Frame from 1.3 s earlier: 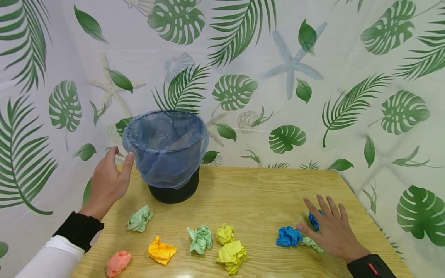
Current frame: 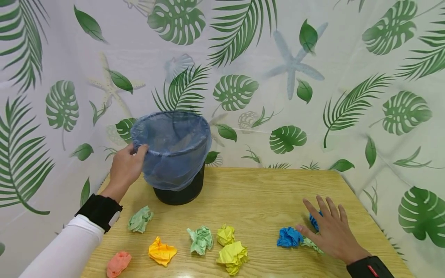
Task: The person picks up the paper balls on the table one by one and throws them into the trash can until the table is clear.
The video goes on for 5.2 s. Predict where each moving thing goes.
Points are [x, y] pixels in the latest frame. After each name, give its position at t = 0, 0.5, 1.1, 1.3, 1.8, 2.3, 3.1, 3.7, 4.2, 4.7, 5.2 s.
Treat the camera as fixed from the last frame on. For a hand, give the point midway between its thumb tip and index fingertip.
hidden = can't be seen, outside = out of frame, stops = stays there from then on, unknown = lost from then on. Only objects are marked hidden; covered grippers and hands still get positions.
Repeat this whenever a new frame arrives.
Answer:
black trash can with blue liner: [174, 157] [193, 161] [221, 163] [226, 164] [231, 163] stops
blue paper ball: [289, 238] [289, 238] [289, 238] [289, 238] [289, 238] [289, 238] [289, 238] [289, 238] [285, 239] [285, 213] [286, 168]
left hand: [157, 145] [173, 145] [200, 146] [207, 146] [210, 146] [200, 150] [187, 186] unknown

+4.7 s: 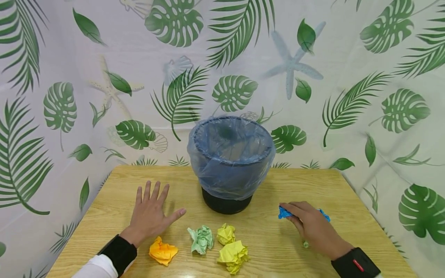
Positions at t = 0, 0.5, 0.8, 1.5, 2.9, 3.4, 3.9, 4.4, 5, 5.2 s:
blue paper ball: [285, 212] [285, 167] [272, 148] [243, 141] hidden hidden hidden hidden hidden hidden
right hand: [286, 205] [287, 165] [274, 146] [248, 139] [283, 166] [285, 187] [286, 199] [287, 202] unknown

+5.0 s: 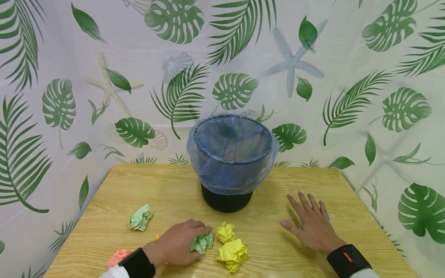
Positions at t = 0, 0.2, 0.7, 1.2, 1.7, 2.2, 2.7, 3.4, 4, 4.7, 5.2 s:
light green paper ball: [202, 242] [203, 241] [201, 209] [206, 170] [219, 137] [225, 139] hidden hidden hidden hidden hidden
blue paper ball: [328, 218] [328, 218] [328, 218] [328, 218] [328, 218] [328, 218] [328, 218] [328, 218] [328, 218] [328, 218] [311, 215]
left hand: [217, 233] [215, 232] [210, 208] [212, 174] [224, 141] [231, 139] [224, 141] [196, 170] unknown

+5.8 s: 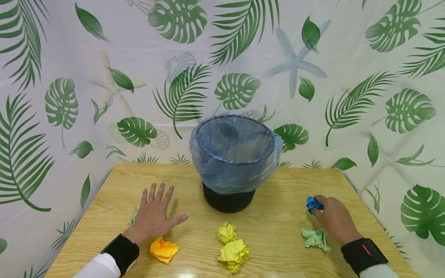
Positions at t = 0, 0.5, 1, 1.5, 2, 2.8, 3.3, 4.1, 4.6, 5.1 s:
blue paper ball: [314, 205] [308, 168] [286, 138] [255, 139] hidden hidden hidden hidden hidden hidden
light green paper ball: [316, 239] [316, 239] [316, 239] [316, 239] [316, 239] [316, 239] [316, 239] [316, 239] [310, 236] [312, 211]
right hand: [312, 199] [308, 164] [288, 137] [261, 135] [256, 139] [290, 159] [300, 187] [300, 223] [305, 229] [307, 207]

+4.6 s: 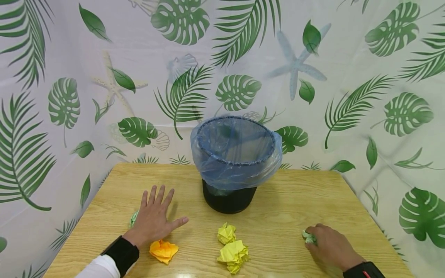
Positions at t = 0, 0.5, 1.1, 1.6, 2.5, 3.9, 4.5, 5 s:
light green paper ball: [309, 237] [312, 212] [302, 159] [272, 140] [242, 155] hidden hidden hidden
right hand: [305, 231] [306, 209] [296, 157] [269, 141] [248, 143] [291, 196] [290, 206] [290, 206]

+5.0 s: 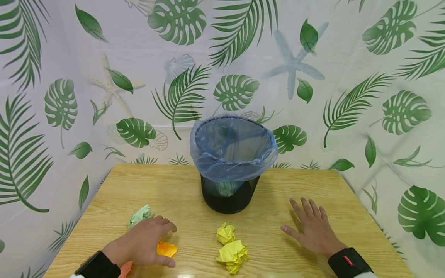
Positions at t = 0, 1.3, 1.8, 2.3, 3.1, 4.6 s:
orange paper ball: [166, 249] [174, 188] [191, 154] [210, 141] [229, 154] [231, 187]
left hand: [187, 236] [189, 185] [203, 154] [219, 142] [231, 145] [186, 182]

